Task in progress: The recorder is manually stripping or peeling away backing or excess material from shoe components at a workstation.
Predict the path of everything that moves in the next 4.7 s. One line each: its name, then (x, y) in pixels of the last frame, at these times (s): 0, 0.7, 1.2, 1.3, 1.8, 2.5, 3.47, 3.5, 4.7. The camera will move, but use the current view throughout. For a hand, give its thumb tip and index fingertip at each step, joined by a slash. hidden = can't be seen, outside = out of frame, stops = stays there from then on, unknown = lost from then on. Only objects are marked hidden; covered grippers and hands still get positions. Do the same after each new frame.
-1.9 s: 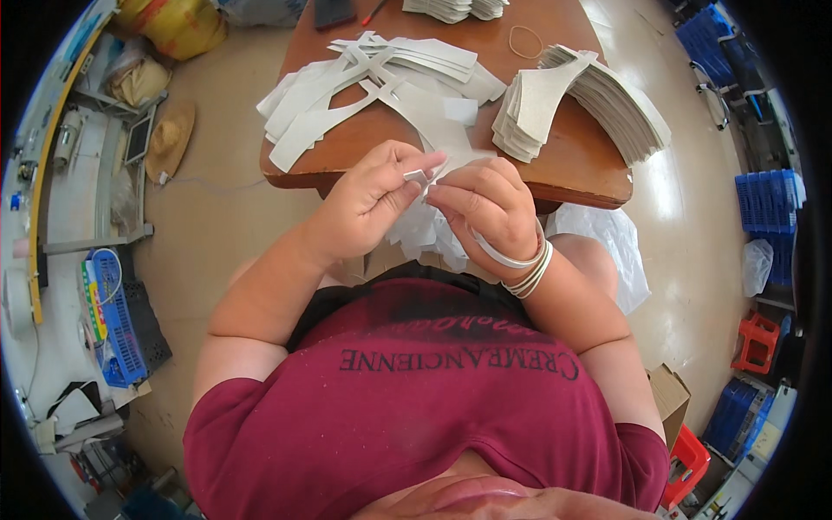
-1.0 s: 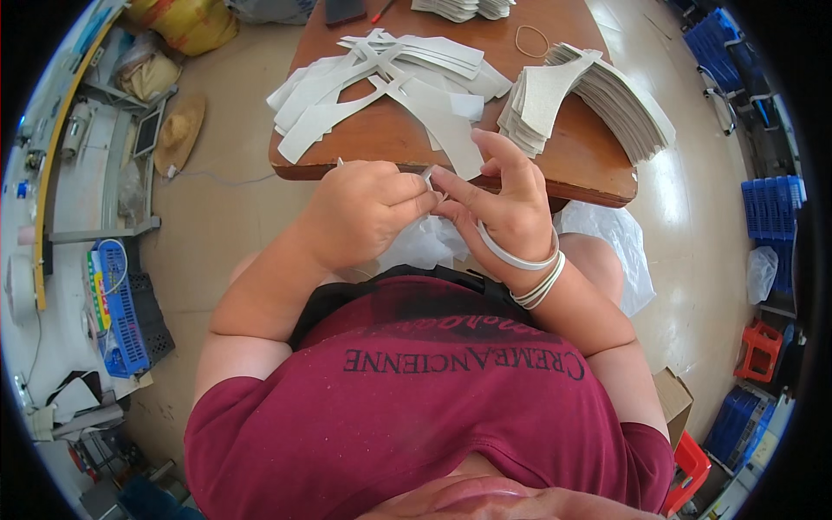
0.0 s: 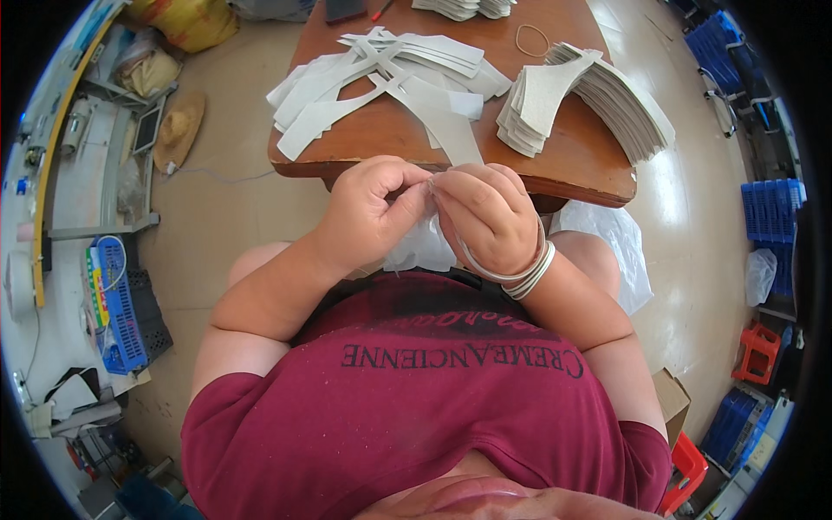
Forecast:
cream X-shaped shoe piece: (430, 188) (428, 185) (425, 196) (416, 188) (326, 128) (476, 76) (600, 69) (599, 67) (580, 56)
bunch of translucent white backing film: (422, 244) (423, 242) (424, 237) (421, 235) (415, 227) (482, 234) (597, 215) (596, 213) (574, 213)
left hand: (424, 191)/(427, 185) (424, 184)/(428, 187) (420, 170)/(431, 172) (408, 154)/(420, 160) (261, 78)/(277, 73) (455, 11)/(480, 28) (587, 50)/(587, 50) (584, 49)/(587, 50) (569, 66)/(558, 36)
right hand: (447, 206)/(442, 195) (449, 202)/(446, 195) (451, 202)/(450, 194) (452, 205)/(451, 199) (464, 253)/(458, 246) (500, 209)/(521, 202) (673, 129)/(674, 145) (672, 126)/(673, 142) (659, 126)/(659, 127)

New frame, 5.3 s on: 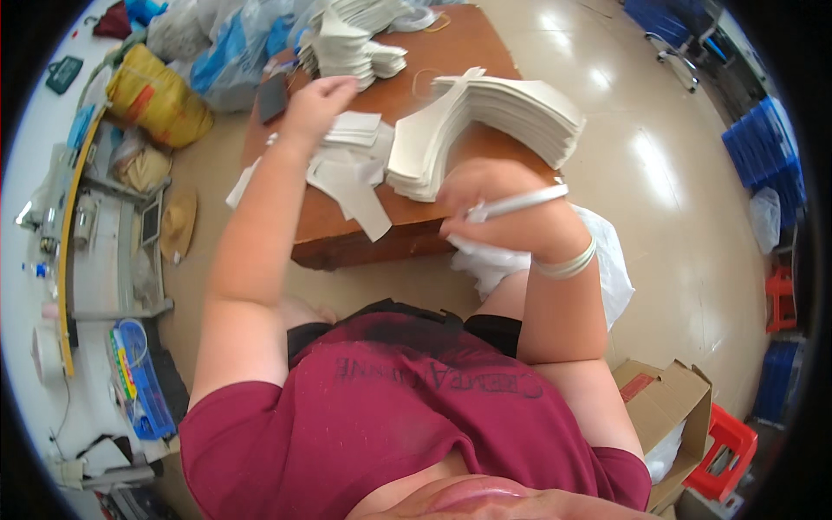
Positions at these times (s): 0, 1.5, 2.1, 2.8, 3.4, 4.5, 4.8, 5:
cream X-shaped shoe piece: (341, 175) (353, 236) (361, 235) (369, 229) (359, 232) (290, 224) (241, 225) (213, 191)
bunch of translucent white backing film: (487, 263) (314, 292) (330, 288) (327, 284) (324, 294) (312, 298) (367, 286) (374, 288)
left hand: (353, 90)/(351, 86) (308, 246)/(309, 242) (310, 247)/(317, 232) (314, 247)/(317, 235) (319, 245)/(323, 241) (228, 192)/(237, 192) (169, 195)/(178, 190) (152, 185)/(165, 177)
right hand: (454, 222)/(462, 212) (335, 259)/(311, 260) (344, 244)/(329, 239) (340, 224)/(331, 189) (336, 249)/(320, 240) (338, 300)/(334, 297) (418, 293)/(415, 288) (425, 294)/(425, 287)

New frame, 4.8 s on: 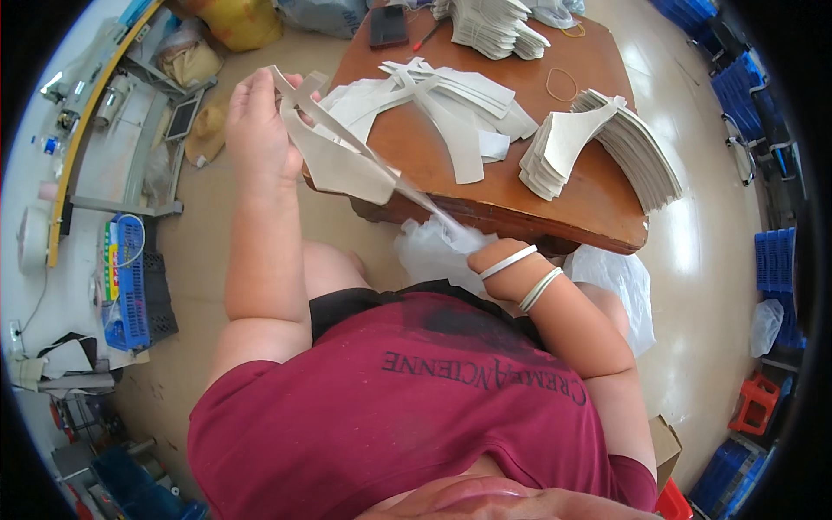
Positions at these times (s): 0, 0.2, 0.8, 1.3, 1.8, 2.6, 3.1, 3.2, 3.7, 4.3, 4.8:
cream X-shaped shoe piece: (325, 140) (315, 89) (542, 148) (628, 114) (615, 107) (605, 108) stops
cream X-shaped shoe piece: (419, 91) (419, 91) (419, 91) (419, 91) (419, 91) (419, 91) (405, 93) (409, 96) (451, 145) (453, 191) (465, 189)
bunch of translucent white backing film: (439, 253) (445, 259) (538, 269) (606, 263) (603, 239) (529, 294) (467, 274) (468, 270) (464, 237) (445, 240) (455, 239)
left hand: (265, 71)/(279, 71) (260, 46)/(282, 44) (480, 60)/(491, 75) (604, 112)/(607, 104) (594, 125)/(601, 91) (461, 53)/(443, 43) (389, 103)/(387, 90) (390, 101)/(387, 92) (433, 147)/(437, 144) (432, 187)/(454, 171) (450, 191)/(459, 179)
right hand: (491, 279)/(487, 272) (496, 282)/(496, 275) (599, 215)/(619, 225) (697, 182)/(696, 201) (690, 168)/(685, 178) (503, 282)/(498, 271) (446, 245)/(446, 240) (442, 236)/(443, 234) (469, 211)/(461, 198) (478, 210)/(464, 199) (486, 213)/(480, 192)

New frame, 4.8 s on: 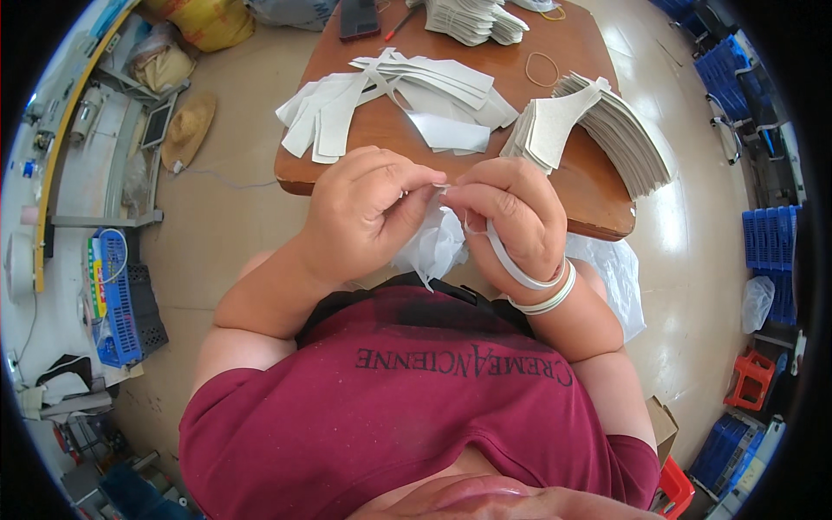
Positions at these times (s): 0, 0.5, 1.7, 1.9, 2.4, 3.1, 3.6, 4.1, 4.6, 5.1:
cream X-shaped shoe piece: (442, 187) (445, 198) (438, 173) (430, 171) (421, 183) (325, 106) (507, 128) (567, 193) (592, 166) (591, 91)
bunch of translucent white backing film: (433, 243) (443, 253) (433, 252) (431, 248) (423, 247) (434, 239) (479, 269) (527, 272) (566, 235) (576, 204)
left hand: (425, 191)/(435, 179) (430, 203)/(443, 193) (431, 184)/(434, 178) (425, 178)/(428, 175) (404, 150)/(421, 152) (243, 62)/(262, 54) (459, 50)/(496, 74) (563, 155)/(578, 177) (573, 176)/(575, 151) (572, 98)/(583, 73)
right hand: (465, 213)/(457, 194) (465, 207)/(469, 200) (457, 195)/(452, 175) (455, 199)/(448, 179) (453, 217)/(448, 203) (492, 258)/(486, 255) (526, 257)/(535, 249) (618, 220)/(613, 236) (650, 187)/(655, 206) (653, 128)/(660, 142)

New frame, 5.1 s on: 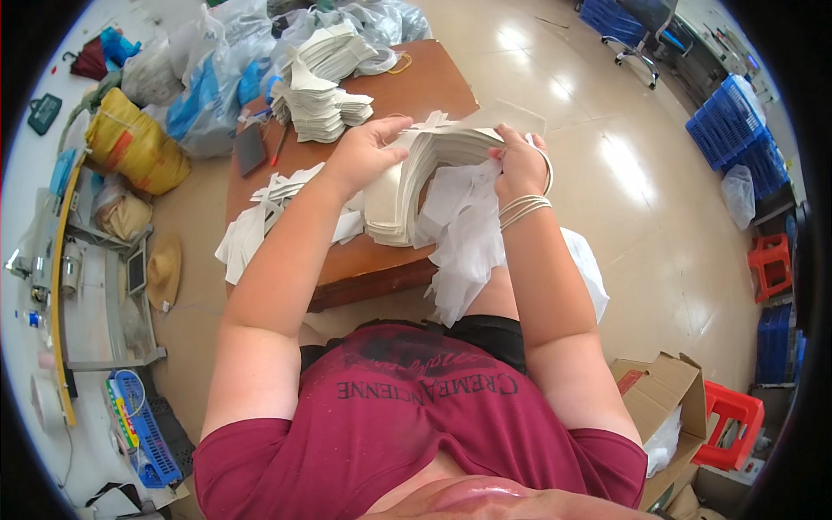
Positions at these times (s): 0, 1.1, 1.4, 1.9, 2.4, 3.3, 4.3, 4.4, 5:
cream X-shaped shoe piece: (273, 195) (273, 195) (278, 195) (287, 192) (267, 207) (339, 311) (326, 317) stops
bunch of translucent white backing film: (463, 234) (371, 294) (328, 319) (319, 331) (311, 337) (344, 346) (323, 356) (324, 355) (327, 350)
left hand: (407, 151)/(412, 120) (275, 217)/(269, 202) (287, 211)/(271, 188) (284, 199)/(278, 186) (253, 186)/(250, 176) (331, 320)/(334, 309) (324, 319)/(332, 313) (324, 314)/(333, 308) (322, 291)/(331, 292)
right hand: (501, 125)/(521, 130) (369, 360)/(365, 357) (345, 374)/(339, 371) (344, 370)/(339, 367) (345, 359)/(332, 359) (359, 318)/(342, 317) (343, 328)/(325, 318) (345, 329)/(328, 324) (359, 320)/(339, 325)

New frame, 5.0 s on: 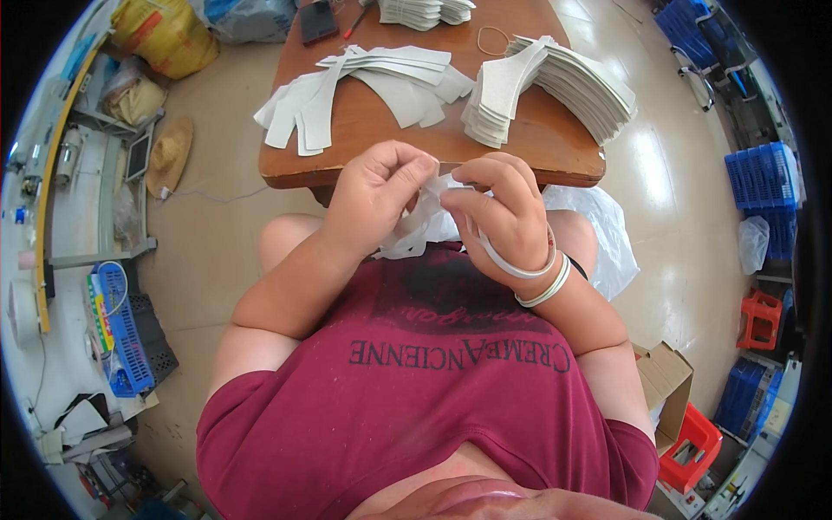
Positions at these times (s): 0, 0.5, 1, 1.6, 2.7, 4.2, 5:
cream X-shaped shoe piece: (429, 188) (358, 145) (261, 102) (536, 94) (555, 77) (538, 52) (539, 51)
bunch of translucent white backing film: (419, 229) (432, 247) (530, 236) (526, 223) (574, 183) (560, 160) (547, 172)
left hand: (422, 159)/(427, 165) (296, 87)/(308, 84) (238, 53)/(252, 52) (529, 49)/(546, 68) (527, 84)/(530, 61) (508, 75)/(506, 58) (488, 94)/(485, 79)
right hand: (462, 201)/(452, 198) (485, 277)/(486, 284) (628, 271)/(620, 272) (612, 174)/(577, 134) (635, 118)/(636, 120) (644, 102)/(647, 114) (597, 88)/(601, 101)

